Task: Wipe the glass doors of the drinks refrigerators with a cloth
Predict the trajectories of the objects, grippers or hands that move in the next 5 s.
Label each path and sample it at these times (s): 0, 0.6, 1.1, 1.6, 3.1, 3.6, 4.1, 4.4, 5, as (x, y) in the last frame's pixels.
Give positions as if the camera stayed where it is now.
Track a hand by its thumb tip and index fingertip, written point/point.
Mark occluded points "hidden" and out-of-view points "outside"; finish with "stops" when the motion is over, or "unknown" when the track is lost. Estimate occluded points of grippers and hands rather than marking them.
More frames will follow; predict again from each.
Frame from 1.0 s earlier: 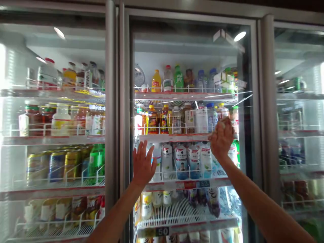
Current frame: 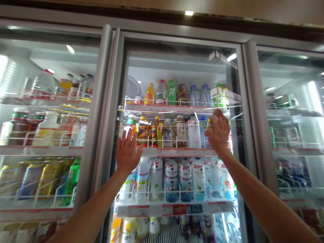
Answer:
small beige cleaning cloth: (217, 117) (186, 107) (170, 121) (186, 135) (192, 162) (177, 164) (200, 171) (199, 187) (191, 222)
left hand: (141, 145)/(137, 132) (141, 145)/(137, 132) (140, 146)/(137, 133) (140, 146)/(137, 133) (138, 166)/(135, 152) (138, 167)/(135, 153) (157, 184)/(158, 169) (159, 187)/(160, 172) (160, 198)/(159, 181)
right hand: (208, 129)/(207, 120) (182, 121)/(181, 109) (169, 134)/(164, 123) (186, 148)/(184, 136) (190, 173)/(187, 160) (179, 179)/(174, 166) (197, 187)/(193, 175) (194, 202)/(190, 188) (194, 240)/(184, 231)

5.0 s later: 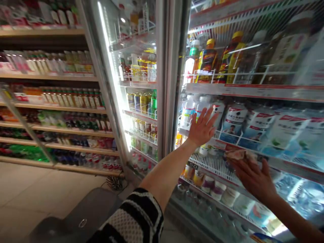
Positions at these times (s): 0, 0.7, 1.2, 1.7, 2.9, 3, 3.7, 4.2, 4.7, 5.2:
small beige cleaning cloth: (242, 157) (282, 107) (248, 108) (258, 105) outside outside (296, 113) (245, 117) (215, 123) (213, 138)
left hand: (215, 128)/(217, 114) (203, 141)/(207, 129) (198, 139)/(202, 127) (201, 136)/(205, 124) (215, 142)/(222, 130) (215, 142)/(222, 130) (212, 143)/(219, 132) (195, 142)/(198, 131) (191, 142)/(194, 133) (185, 145)/(187, 135)
right hand: (240, 167)/(231, 158) (258, 136)/(252, 121) (233, 135)/(227, 122) (238, 132)/(233, 118) outside outside (264, 139)/(262, 123) (230, 140)/(225, 125) (209, 143)/(202, 132) (211, 151)/(203, 142)

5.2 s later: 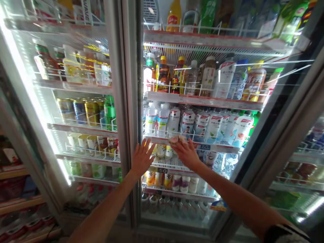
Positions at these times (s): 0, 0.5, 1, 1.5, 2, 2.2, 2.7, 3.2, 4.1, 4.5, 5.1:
small beige cleaning cloth: (178, 141) (192, 148) (206, 148) (208, 138) (197, 127) (189, 112) (163, 98) (164, 82) (184, 77) (204, 86) (191, 73)
left hand: (154, 155)/(155, 144) (170, 153)/(173, 143) (184, 153)/(186, 142) (182, 152)/(185, 142) (186, 145)/(188, 133) (194, 128)/(190, 112) (172, 107)/(170, 98) (173, 94)/(172, 83) (185, 90)/(188, 79) (200, 99)/(206, 88) (193, 87)/(197, 74)
right hand: (178, 153)/(171, 146) (192, 156)/(185, 150) (202, 156)/(198, 147) (208, 145)/(202, 137) (194, 139)/(192, 128) (190, 126)/(192, 114) (215, 114)/(225, 100) (216, 114)/(221, 101) stops

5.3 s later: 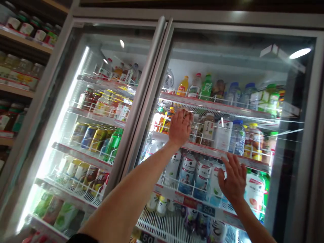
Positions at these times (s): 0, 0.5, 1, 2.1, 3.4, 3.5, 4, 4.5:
small beige cleaning cloth: (184, 115) (191, 114) (192, 100) (197, 152) (170, 97) (183, 103) (199, 105) (172, 93)
left hand: (190, 128)/(192, 117) (195, 126)/(197, 115) (199, 112)/(200, 101) (191, 150)/(200, 145) (181, 106)/(181, 98) (186, 113)/(187, 104) (200, 115)/(202, 106) (179, 99)/(176, 91)
right hand: (220, 168)/(223, 156) (220, 168)/(222, 156) (220, 168)/(221, 156) (214, 161)/(220, 148) (220, 150)/(226, 138) stops

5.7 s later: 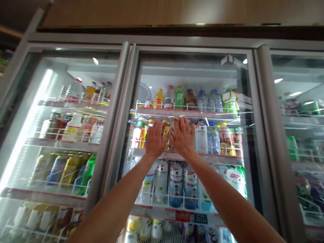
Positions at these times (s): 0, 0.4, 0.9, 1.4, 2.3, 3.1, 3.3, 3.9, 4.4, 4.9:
small beige cleaning cloth: (175, 128) (244, 129) (249, 131) (247, 140) (223, 146) (179, 154) (226, 152) (194, 152) (177, 156) (173, 159)
left hand: (167, 135)/(165, 123) (167, 134)/(165, 123) (165, 141)/(163, 128) (166, 141)/(162, 128) (161, 159)/(159, 144) stops
right hand: (170, 132)/(172, 120) (232, 128)/(239, 119) (241, 131)/(247, 124) (232, 142)/(237, 134) (211, 152)/(215, 141) (183, 165)/(180, 153) (212, 159)/(217, 148) (191, 162)/(191, 150) (179, 167)/(176, 155) (178, 170)/(174, 159)

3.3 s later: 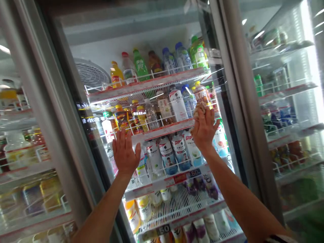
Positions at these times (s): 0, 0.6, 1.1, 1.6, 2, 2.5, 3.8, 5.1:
small beige cleaning cloth: (201, 111) (170, 123) (155, 134) (151, 139) (186, 132) (197, 134) (115, 162) (178, 145)
right hand: (190, 123)/(192, 111) (170, 134)/(166, 122) (160, 144)/(153, 134) (161, 147)/(153, 138) (189, 141)/(185, 131) (198, 144)/(194, 133) (129, 171)/(112, 168) (183, 161)/(174, 152)

